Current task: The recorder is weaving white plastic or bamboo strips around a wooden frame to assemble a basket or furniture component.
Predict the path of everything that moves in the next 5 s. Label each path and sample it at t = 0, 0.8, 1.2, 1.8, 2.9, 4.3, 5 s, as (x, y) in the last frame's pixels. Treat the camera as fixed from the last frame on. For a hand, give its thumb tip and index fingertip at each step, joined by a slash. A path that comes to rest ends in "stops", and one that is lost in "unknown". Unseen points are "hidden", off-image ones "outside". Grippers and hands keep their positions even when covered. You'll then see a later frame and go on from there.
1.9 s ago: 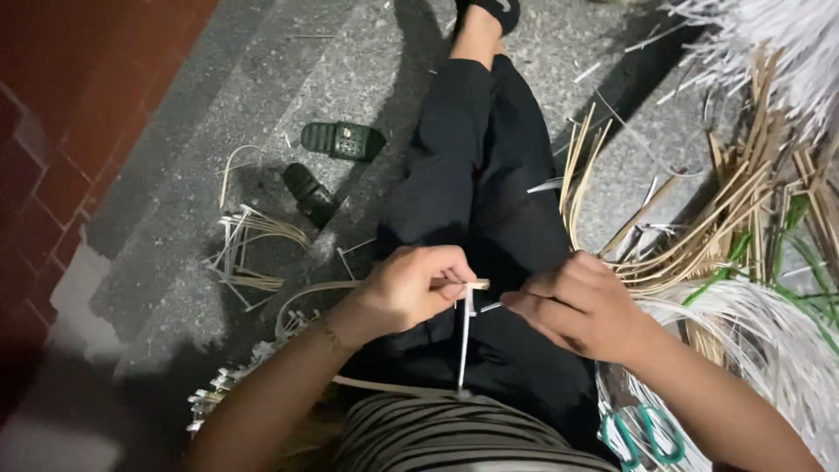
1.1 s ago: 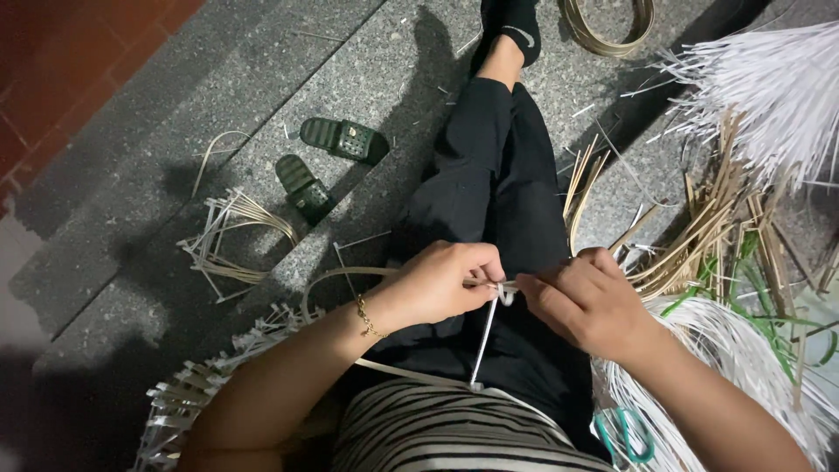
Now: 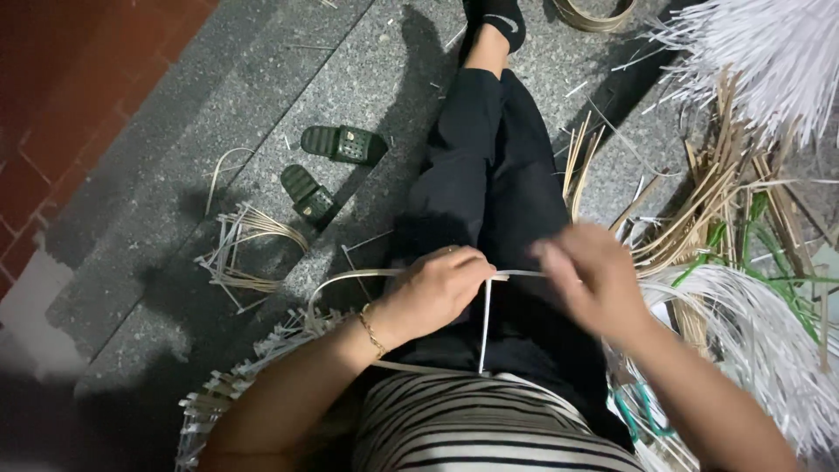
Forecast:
U-shaped bamboo frame with white crossbar: (319, 290) (323, 294) (324, 300) (325, 307) (309, 312) (476, 329) (482, 327)
white binding strip: (522, 273) (529, 297) (538, 322) (543, 352) (498, 274) (487, 232) (491, 235)
left hand: (484, 281)/(490, 276) (497, 302)/(493, 288) (508, 322)/(498, 315) (506, 337)/(498, 334) (472, 282)/(475, 279) (493, 309)/(493, 305) (501, 309)/(496, 316)
right hand: (529, 270)/(526, 259) (523, 335)/(512, 319) (518, 295)/(531, 314) (498, 323)/(528, 363) (512, 283)/(519, 278) (519, 327)/(512, 308) (520, 324)/(511, 310)

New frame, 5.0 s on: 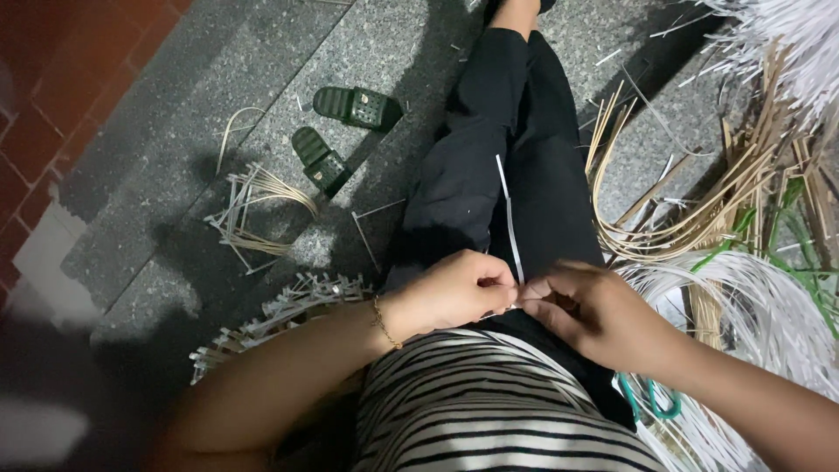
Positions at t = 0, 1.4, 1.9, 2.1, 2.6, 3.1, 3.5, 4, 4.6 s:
U-shaped bamboo frame with white crossbar: (492, 313) (384, 322) (332, 268) (332, 263) (335, 266) (348, 271) (355, 279) stops
white binding strip: (509, 220) (524, 324) (434, 322) (478, 307) (497, 184) (513, 189) (512, 209) (534, 232) (542, 249)
left hand: (513, 297)/(507, 304) (494, 261)/(503, 259) (482, 250)/(474, 244) (484, 257)/(476, 254) (478, 248)/(473, 245) (482, 231)/(476, 225) (485, 251)/(478, 245) (488, 266)/(486, 259) (494, 269)/(486, 263)
right hand: (532, 314)/(524, 298) (533, 349)/(518, 337) (511, 309)/(498, 291) (497, 238)/(487, 273) (497, 196)/(491, 204) (535, 186)/(531, 176) (496, 254)/(483, 258) (491, 277)/(492, 267) (492, 281)/(500, 243)

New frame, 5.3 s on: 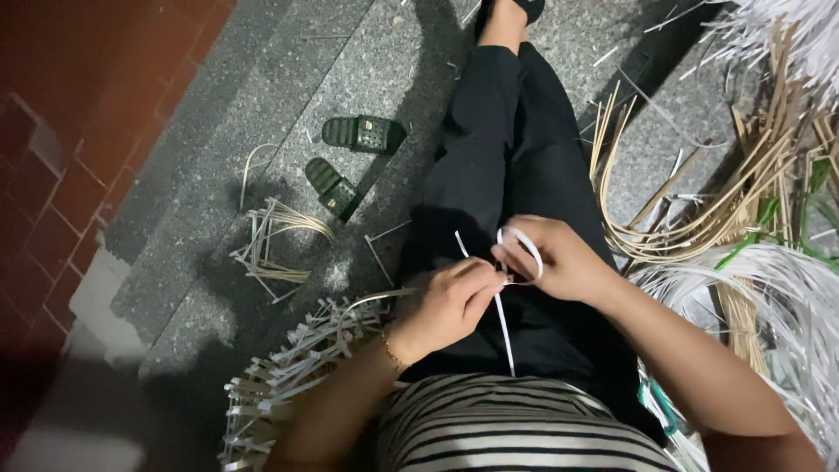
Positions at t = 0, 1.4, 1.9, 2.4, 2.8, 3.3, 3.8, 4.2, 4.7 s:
U-shaped bamboo frame with white crossbar: (359, 303) (398, 368) (384, 298) (426, 324) (404, 172) (407, 159) (503, 299) (543, 345) (428, 252)
white binding strip: (522, 239) (501, 205) (418, 199) (472, 131) (562, 193) (575, 233) (561, 102) stops
teal-handled scissors: (652, 400) (652, 400) (652, 400) (668, 355) (740, 400) (666, 392) (694, 335) (686, 354) (686, 354)
left hand: (499, 285)/(498, 280) (509, 293)/(515, 270) (487, 277)/(483, 270) (513, 223)/(522, 206) (577, 298)/(581, 268) (583, 334)/(584, 313) (533, 188)/(544, 148) (474, 146)/(490, 118) (306, 166)/(290, 139)
right hand: (498, 253)/(513, 256) (507, 227)/(497, 261) (494, 205)/(500, 219) (687, 389)/(689, 337) (720, 422)/(752, 387) (669, 442)/(637, 377) (669, 355)/(691, 332) (674, 283)/(622, 272) (637, 222)/(642, 210)

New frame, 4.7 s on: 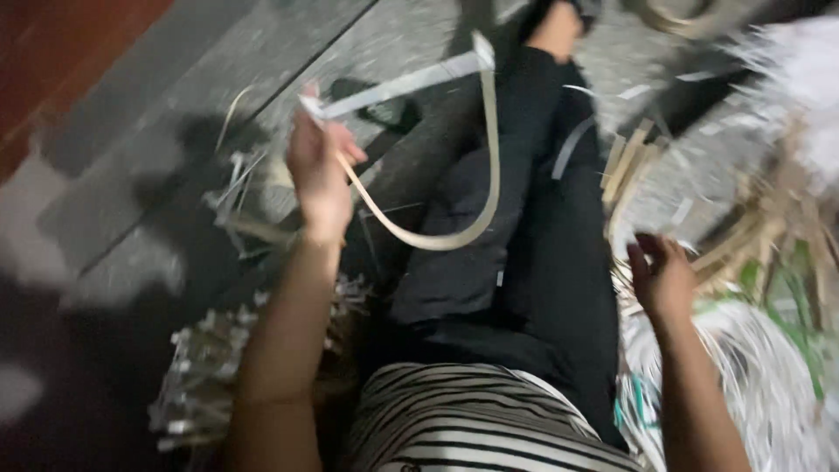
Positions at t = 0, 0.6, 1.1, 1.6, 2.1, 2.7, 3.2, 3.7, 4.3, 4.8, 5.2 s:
U-shaped bamboo frame with white crossbar: (439, 243) (290, 195) hidden hidden hidden hidden hidden hidden hidden hidden hidden
curved bamboo strip: hidden (326, 211) (420, 300) (477, 195) (470, 199) (490, 203) (461, 211) (451, 227) (509, 229) (493, 226) (490, 224)
short bamboo stick: hidden hidden hidden hidden (821, 226) (685, 263) (588, 270) (578, 261) (611, 289) (601, 290) (620, 295)
long white binding strip: hidden hidden hidden hidden hidden hidden hidden hidden hidden (670, 322) (696, 259)
left hand: (331, 127)/(318, 92) (360, 197)/(331, 182) (496, 166)/(502, 141) (480, 198)/(477, 193) (473, 202)/(469, 197) (589, 198)/(603, 185) (599, 217)/(608, 207) (601, 233)/(611, 226) (612, 252)/(617, 239) (605, 244)/(608, 233) (622, 266)/(630, 257)
right hand: (627, 250)/(630, 240) (667, 288)/(670, 281) (504, 325)/(500, 311) (800, 263)/(800, 263) outside (709, 259)/(686, 257) (587, 277)/(575, 284) (563, 278)/(554, 284) (593, 285)/(588, 282) (668, 323)/(670, 331) (625, 262)/(615, 259)

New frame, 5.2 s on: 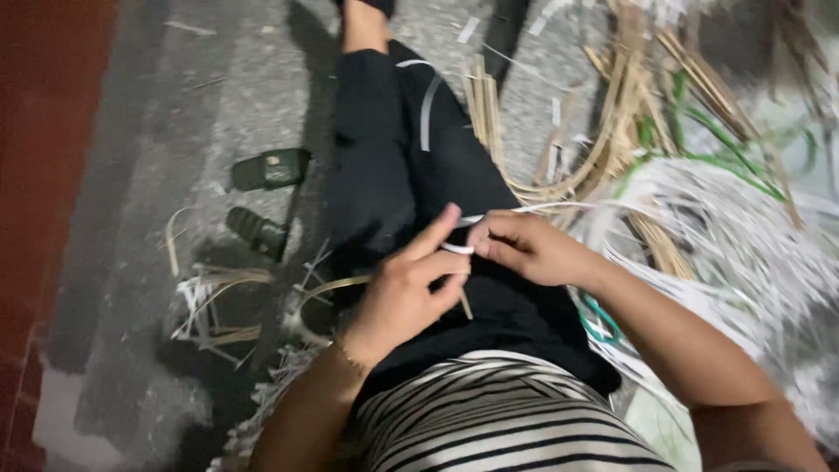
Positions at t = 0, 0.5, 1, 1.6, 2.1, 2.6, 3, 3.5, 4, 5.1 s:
curved bamboo strip: (307, 302) (292, 323) (296, 323) (292, 322) (291, 325) (293, 322) (287, 326) (282, 335) (282, 332) (287, 326)
short bamboo stick: (464, 296) (446, 294) (450, 288) (450, 299) (450, 299) (453, 298) (450, 302) (442, 308) (442, 305) (443, 298)
long white binding strip: (551, 207) (492, 214) (489, 201) (489, 168) (484, 172) (484, 170) (477, 181) (448, 215) (442, 187) (420, 185)
left hand: (457, 267)/(457, 257) (434, 254)/(434, 244) (435, 247)/(434, 231) (444, 261)/(437, 258) (445, 263)/(442, 255) (454, 261)/(446, 253) (449, 267)/(445, 256) (437, 263)/(435, 254) (439, 261)/(434, 258) (426, 256)/(431, 252)

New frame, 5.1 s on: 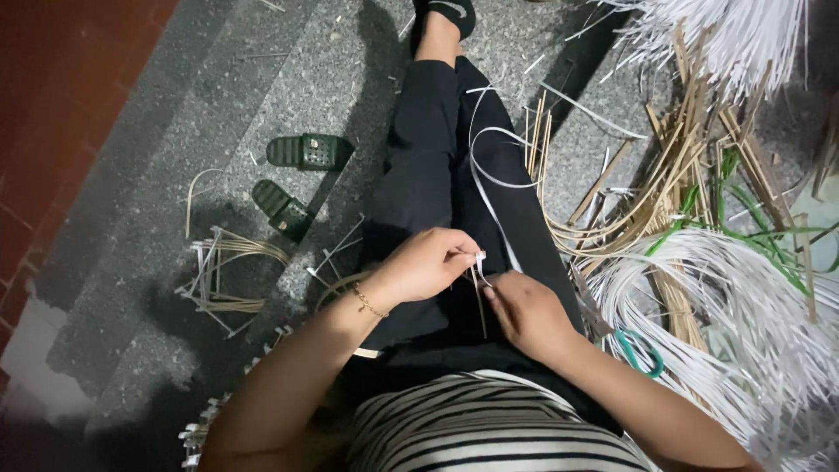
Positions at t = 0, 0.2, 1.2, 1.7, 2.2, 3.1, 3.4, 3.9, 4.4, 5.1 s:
curved bamboo strip: (325, 294) (328, 291) (326, 306) (356, 345) (331, 283) (332, 294) (329, 280) (334, 301) (368, 377) (369, 367)
short bamboo stick: (480, 302) (481, 283) (489, 307) (486, 293) (479, 292) (483, 305) (468, 276) (482, 307) (475, 275) (534, 240)
long white binding strip: (482, 190) (486, 194) (478, 170) (417, 162) (622, 262) (562, 157) (542, 220) (529, 224) (551, 212) (642, 216)
left hand: (473, 257)/(477, 255) (479, 251)/(481, 247) (484, 278)/(485, 270) (474, 254)/(479, 246) (471, 247)/(467, 248) (466, 250)/(469, 242) (460, 255)/(461, 246) (463, 271)/(467, 261) (425, 220)/(425, 219) (445, 249)/(456, 240)
right hand: (487, 298)/(488, 288) (487, 310)/(498, 304) (485, 262)/(488, 268) (478, 272)/(483, 260) unknown

